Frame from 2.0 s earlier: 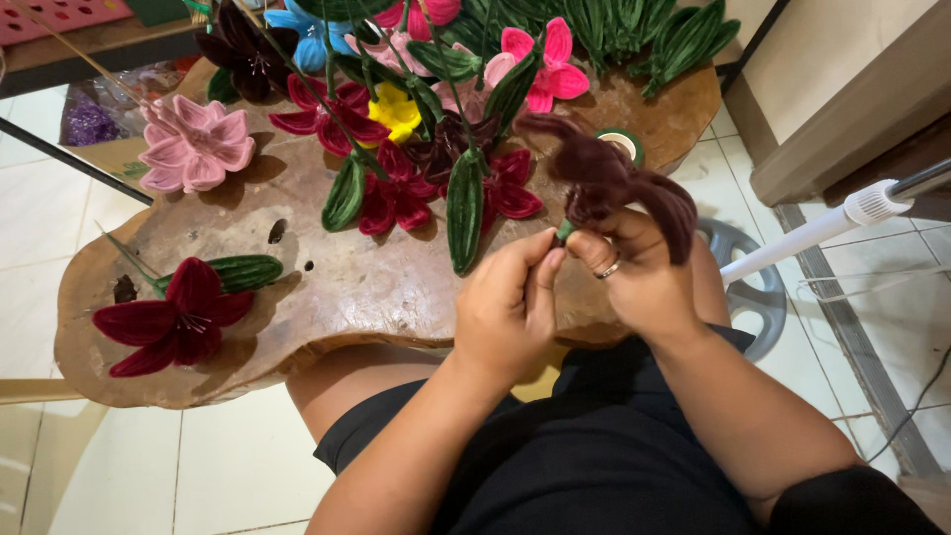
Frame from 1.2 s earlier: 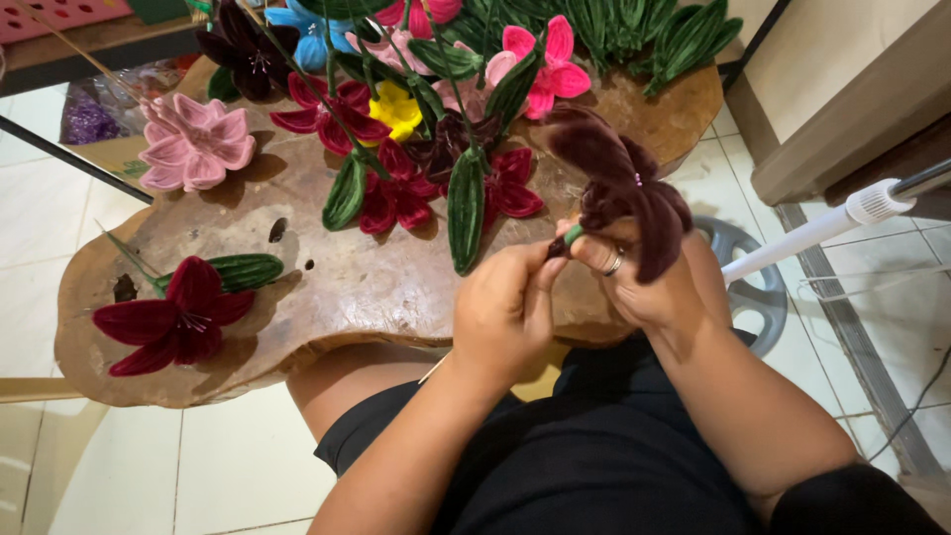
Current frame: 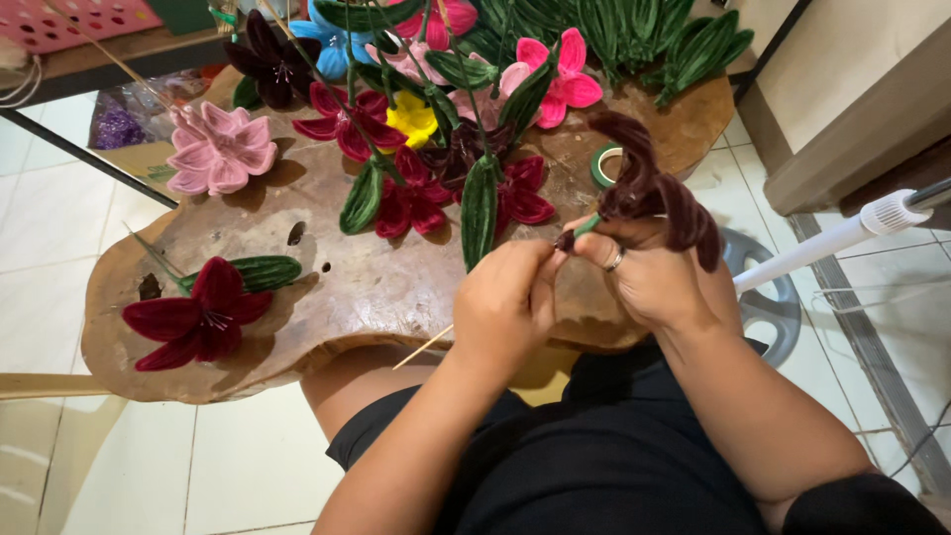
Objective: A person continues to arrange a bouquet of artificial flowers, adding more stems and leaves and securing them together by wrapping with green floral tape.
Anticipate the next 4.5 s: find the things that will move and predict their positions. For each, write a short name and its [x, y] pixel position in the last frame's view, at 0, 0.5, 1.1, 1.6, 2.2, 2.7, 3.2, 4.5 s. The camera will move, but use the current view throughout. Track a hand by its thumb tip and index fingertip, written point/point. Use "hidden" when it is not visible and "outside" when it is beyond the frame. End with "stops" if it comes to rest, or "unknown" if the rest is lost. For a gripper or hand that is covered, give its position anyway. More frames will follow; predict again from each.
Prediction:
dark maroon lily on a wooden stick: [642, 190] [630, 178] [649, 221] [639, 201] [634, 182] [644, 174] [668, 181] [691, 167]
left hand: [563, 262]/[561, 260] [579, 268]/[558, 255] [579, 289]/[580, 303] [562, 270]/[563, 267] [570, 280]/[573, 286] [562, 277]/[575, 274] [563, 281]/[563, 282] [578, 288]/[560, 278]
right hand: [570, 241]/[572, 232] [576, 250]/[588, 243] [574, 292]/[567, 258] [565, 266]/[568, 244] [575, 267]/[572, 254] [579, 266]/[577, 250] [570, 260]/[574, 247] [580, 255]/[582, 254]

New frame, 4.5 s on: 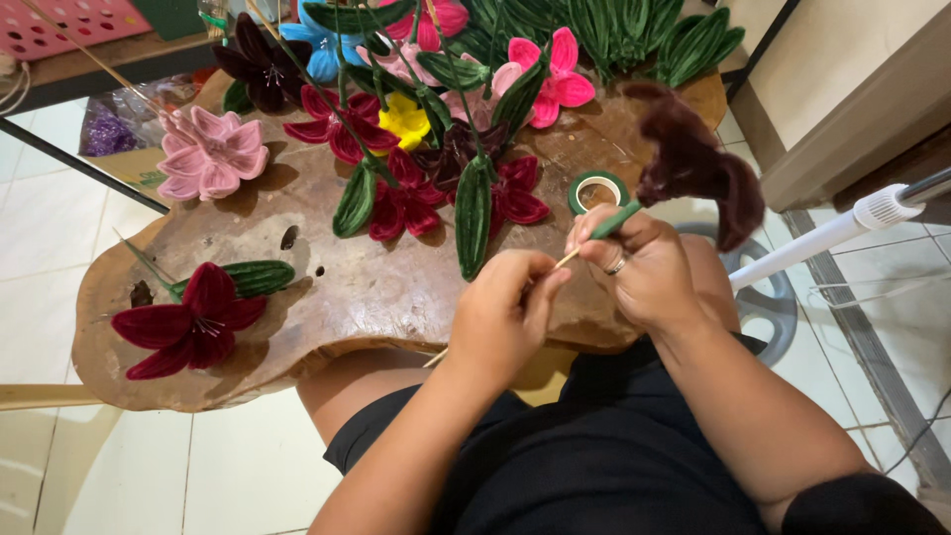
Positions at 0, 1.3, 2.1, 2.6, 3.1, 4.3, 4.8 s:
dark maroon lily on a wooden stick: [687, 160] [686, 181] [654, 175] [652, 175] [628, 199] hidden [666, 271]
left hand: [575, 284]/[557, 275] [555, 286]/[548, 295] [547, 287]/[541, 285] [531, 292]/[532, 288] [538, 245]/[541, 236] [637, 41]/[628, 42] [627, 41]/[628, 43]
right hand: [577, 252]/[578, 250] [574, 267]/[567, 266] [562, 264]/[565, 253] [580, 263]/[576, 257] [563, 267]/[562, 266] unknown

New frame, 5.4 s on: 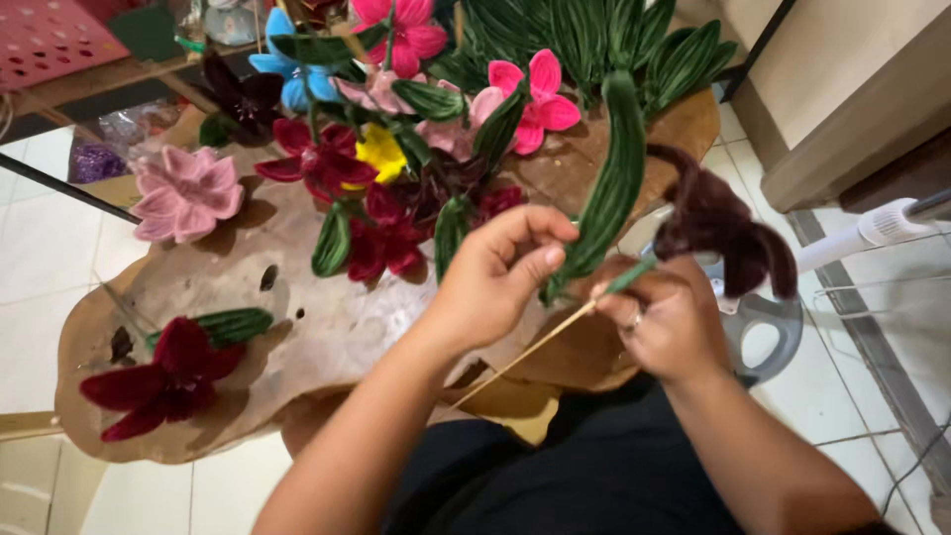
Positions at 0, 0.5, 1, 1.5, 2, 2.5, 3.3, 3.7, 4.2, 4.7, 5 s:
dark maroon lily on a wooden stick: [710, 223] [632, 211] [647, 185] [648, 202] [660, 210] [646, 199] [668, 201] [682, 242] [669, 220] [652, 202] [765, 263]
long green chenille leaf: [612, 178] [579, 223] [587, 178] [596, 173] [609, 178] [581, 196] [606, 210] [751, 206] [741, 279] [721, 261] [681, 261]
left hand: [567, 254]/[580, 233] [539, 315]/[541, 281] [564, 313]/[560, 285] [557, 308]/[555, 291] [567, 326]/[562, 302] [551, 323]/[550, 306] [574, 317]/[575, 310] [589, 362]/[586, 367] [574, 347]/[579, 333] [561, 334]/[579, 341] [584, 353]/[591, 379]
right hand: [582, 302]/[586, 305] [555, 300]/[562, 298] [572, 282]/[580, 282] [562, 296]/[574, 291] [566, 302]/[582, 296] [571, 308]/[575, 297] [567, 311]/[582, 303] [599, 344]/[601, 333] [573, 339]/[578, 342] [567, 332]/[581, 322] [583, 350]/[589, 332]

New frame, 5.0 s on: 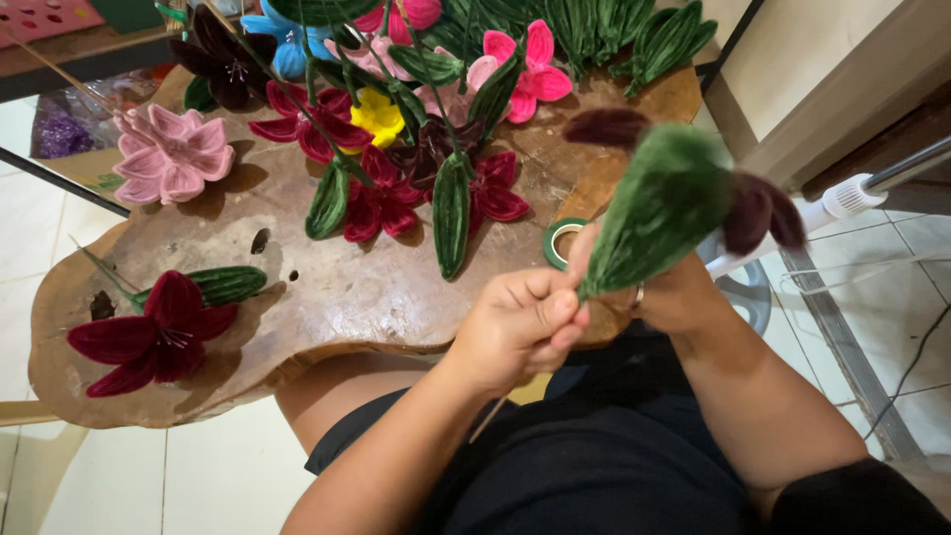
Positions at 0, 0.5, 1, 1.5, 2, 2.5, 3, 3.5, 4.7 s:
dark maroon lily on a wooden stick: [736, 201] [664, 142] [685, 201] [667, 132] [577, 128] [569, 169] [501, 179] [470, 198] [287, 241]
long green chenille leaf: [661, 205] [599, 124] [618, 200] [650, 187] [595, 174] [452, 121] [550, 64] [601, 112] [372, 198]
roll of green floral tape: [568, 244] [568, 244] [568, 244] [568, 244] [568, 244] hidden hidden hidden [596, 217]
left hand: [576, 296]/[582, 322] [564, 263]/[566, 255] [572, 288]/[578, 298] [563, 256]/[564, 250] [593, 266]/[555, 238] [570, 257]/[567, 289] [559, 256]/[553, 264] [572, 274]/[561, 289] [458, 294]/[441, 322]
right hand: [573, 296]/[579, 279] [578, 251]/[581, 248] [578, 279]/[574, 258] [574, 244]/[579, 243] [561, 269]/[571, 263] [565, 291]/[581, 289] [552, 293]/[557, 274] [548, 299]/[557, 287] [613, 259]/[607, 232]

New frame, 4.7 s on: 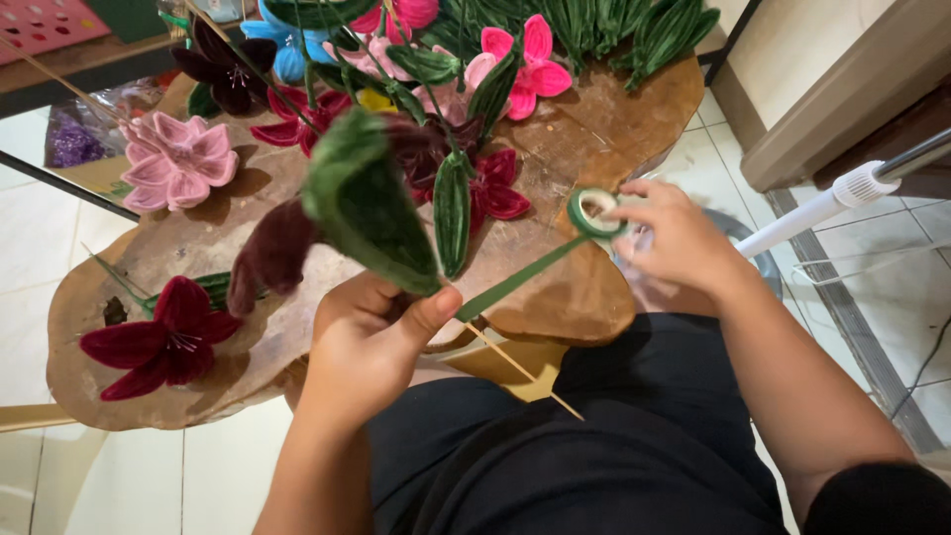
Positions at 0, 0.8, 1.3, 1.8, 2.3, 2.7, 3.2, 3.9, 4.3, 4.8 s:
dark maroon lily on a wooden stick: [285, 245] [278, 255] [295, 215] [316, 232] [396, 179] [416, 158] [428, 198] [402, 235] [384, 221] [361, 209]
long green chenille leaf: [369, 201] [352, 212] [365, 175] [387, 188] [410, 231] [404, 212] [310, 298] [343, 134] [424, 168] [286, 293]
roll of green floral tape: [597, 213] [614, 128] [596, 149] stops
left hand: [456, 294]/[440, 322] [432, 294]/[416, 324] [470, 273]/[446, 303] [484, 283]/[461, 321] [508, 308]/[499, 323] [510, 272]/[485, 282] [518, 278]/[500, 276] [516, 300]/[514, 255] [503, 287]/[491, 250] [498, 289]/[483, 241]
right hand: [616, 255]/[609, 228] [632, 162]/[621, 141] [483, 304]/[461, 275] [497, 299]/[495, 285] [513, 333]/[502, 314] [504, 299]/[507, 283] [512, 296]/[508, 283] [504, 309]/[497, 294] [517, 306]/[513, 286] [523, 309]/[516, 291]

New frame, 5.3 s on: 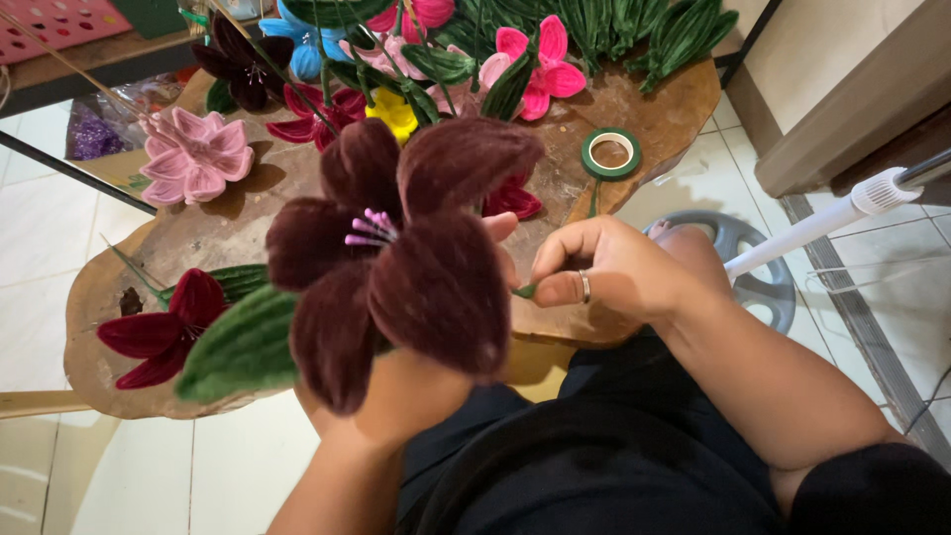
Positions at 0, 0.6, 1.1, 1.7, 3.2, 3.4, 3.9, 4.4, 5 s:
dark maroon lily on a wooden stick: [401, 253] [350, 192] [319, 245] [304, 234] [247, 217] [201, 270] [150, 269] [140, 255] [149, 289]
long green chenille leaf: [245, 349] [284, 171] [325, 111] [380, 244] [306, 192] [253, 226] [251, 160] [232, 168] [179, 288]
roll of green floral tape: [609, 153] [609, 153] [609, 153] [609, 153] [609, 153] [609, 153] [610, 144] [609, 132] [609, 132]
left hand: [511, 307]/[511, 239] [517, 273]/[501, 245] [506, 274]/[492, 243] [492, 281]/[485, 258] [479, 285]/[470, 236] [470, 296]/[469, 240] [430, 333]/[431, 266] [444, 334]/[450, 285] [454, 327]/[460, 276]
right hand: [537, 305]/[537, 293] [527, 288]/[522, 266] [519, 289]/[514, 268] [520, 293]/[519, 281] [513, 293]/[510, 287] [516, 298]/[513, 290] [617, 175]/[608, 154] [578, 205]/[544, 188] [492, 319]/[497, 324]

